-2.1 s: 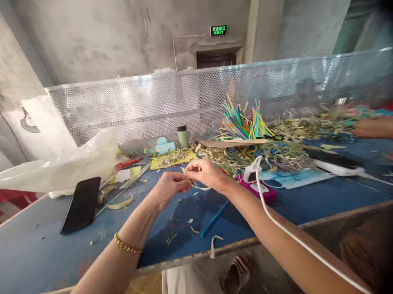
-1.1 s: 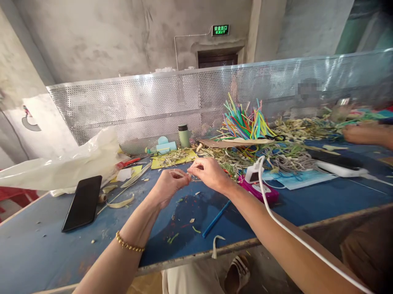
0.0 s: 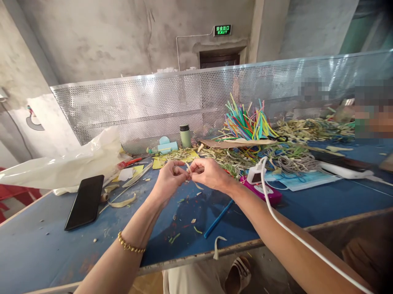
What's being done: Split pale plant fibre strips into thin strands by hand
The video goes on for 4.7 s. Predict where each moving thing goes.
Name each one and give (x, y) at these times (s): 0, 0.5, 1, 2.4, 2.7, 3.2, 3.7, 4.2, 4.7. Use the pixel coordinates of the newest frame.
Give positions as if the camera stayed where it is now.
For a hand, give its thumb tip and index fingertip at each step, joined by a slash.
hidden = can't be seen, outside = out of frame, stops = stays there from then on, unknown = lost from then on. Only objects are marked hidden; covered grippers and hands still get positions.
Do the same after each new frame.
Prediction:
left hand: (190, 175)/(185, 166) (190, 176)/(188, 166) (194, 174)/(192, 179) (191, 169)/(192, 174) (193, 170)/(192, 177) (196, 176)/(194, 180) (192, 170)/(194, 173) (194, 171)/(190, 173) (192, 172)/(190, 176)
right hand: (192, 177)/(191, 176) (193, 175)/(191, 173) (191, 168)/(190, 172) (190, 166)/(193, 172) (191, 167)/(193, 172) (192, 170)/(194, 174) (189, 164)/(194, 176) (191, 174)/(193, 177) (193, 173)/(194, 178)

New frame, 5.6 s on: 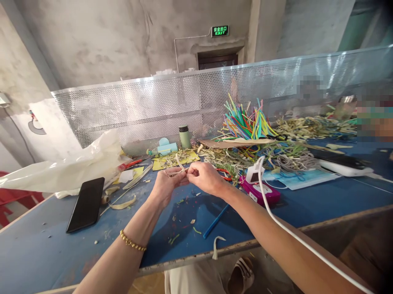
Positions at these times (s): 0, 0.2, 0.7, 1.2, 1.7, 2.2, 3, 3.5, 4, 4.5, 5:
right hand: (190, 175)/(191, 179) (191, 177)/(191, 180) (192, 175)/(192, 179) (188, 173)/(186, 172) (190, 174)/(188, 174) (191, 174)/(191, 174) (188, 170)/(188, 172) (188, 170)/(185, 173) (187, 172)/(188, 169) (190, 172)/(187, 168) (189, 165)/(190, 169)

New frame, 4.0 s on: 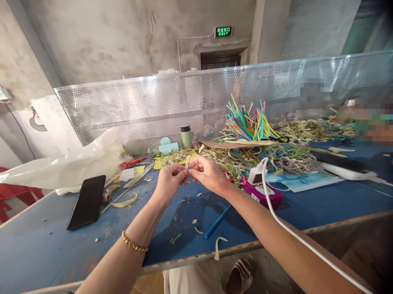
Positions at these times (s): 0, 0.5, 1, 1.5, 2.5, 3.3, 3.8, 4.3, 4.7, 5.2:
pale plant fibre strip: (187, 167) (184, 168) (189, 171) (188, 172) (190, 172) (188, 174) (190, 173) (192, 182) (191, 182) (188, 174)
left hand: (191, 170)/(189, 172) (188, 170)/(187, 172) (191, 174)/(189, 171) (191, 172)/(188, 178) (191, 172)/(192, 172) (193, 172)/(191, 175) (196, 174)/(197, 175) (194, 183)/(197, 186) (192, 184)/(192, 184) (190, 174)/(189, 175)
right hand: (189, 171)/(190, 168) (192, 172)/(190, 167) (191, 164)/(192, 168) (188, 166)/(190, 172) (191, 164)/(196, 171) (190, 163)/(193, 164) (194, 160)/(196, 164) (190, 171)/(190, 172) (190, 168)/(191, 169) (187, 173)/(188, 174)

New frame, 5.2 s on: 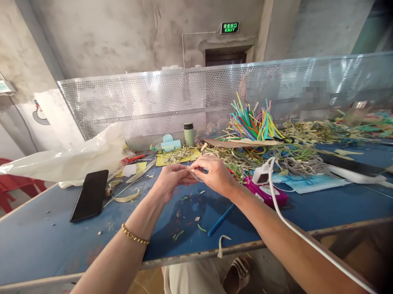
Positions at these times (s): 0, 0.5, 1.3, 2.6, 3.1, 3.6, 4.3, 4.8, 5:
pale plant fibre strip: (192, 171) (190, 168) (187, 167) (185, 166) (190, 164) (187, 164) (187, 165) (193, 173) (193, 171)
right hand: (191, 170)/(191, 172) (193, 168)/(190, 169) (198, 168)/(187, 172) (186, 176)/(185, 180) (194, 167)/(193, 170) (192, 169)/(192, 173) (191, 170)/(187, 171) (192, 168)/(192, 171) (194, 166)/(192, 168)

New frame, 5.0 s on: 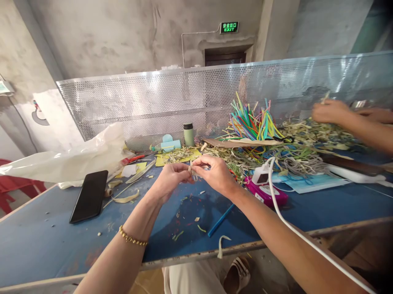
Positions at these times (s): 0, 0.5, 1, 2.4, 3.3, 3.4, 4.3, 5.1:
pale plant fibre strip: (192, 171) (192, 170) (191, 169) (192, 174) (195, 189) (195, 190) (196, 175) (196, 173)
left hand: (194, 175)/(195, 177) (194, 170)/(191, 177) (195, 171)/(192, 177) (196, 178)/(192, 179) (195, 192)/(196, 189) (197, 194)/(196, 191) (198, 174)/(197, 178) (198, 174)/(195, 179)
right hand: (194, 166)/(191, 168) (192, 165)/(193, 164) (193, 167)/(190, 170) (192, 172)/(192, 168) (194, 180)/(193, 183) (192, 181)/(192, 183) (194, 168)/(195, 174) (195, 169)/(199, 175)

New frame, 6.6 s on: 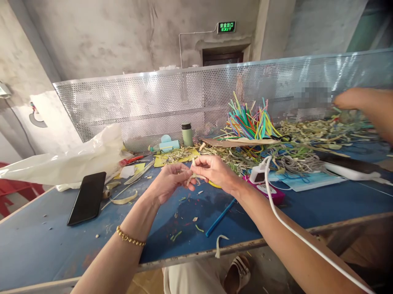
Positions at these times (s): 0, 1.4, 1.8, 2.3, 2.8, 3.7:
pale plant fibre strip: (194, 174) (191, 167) (191, 167) (192, 166) (190, 165) (187, 166)
left hand: (196, 172)/(192, 175) (193, 165)/(188, 173) (192, 163)/(184, 174) (192, 162)/(185, 170) (192, 162)/(185, 167) (188, 160)/(184, 164)
right hand: (191, 167)/(195, 173) (190, 163)/(194, 168) (191, 161)/(194, 166) (191, 158)/(195, 163) (190, 159)/(193, 163) (193, 157)/(191, 159)

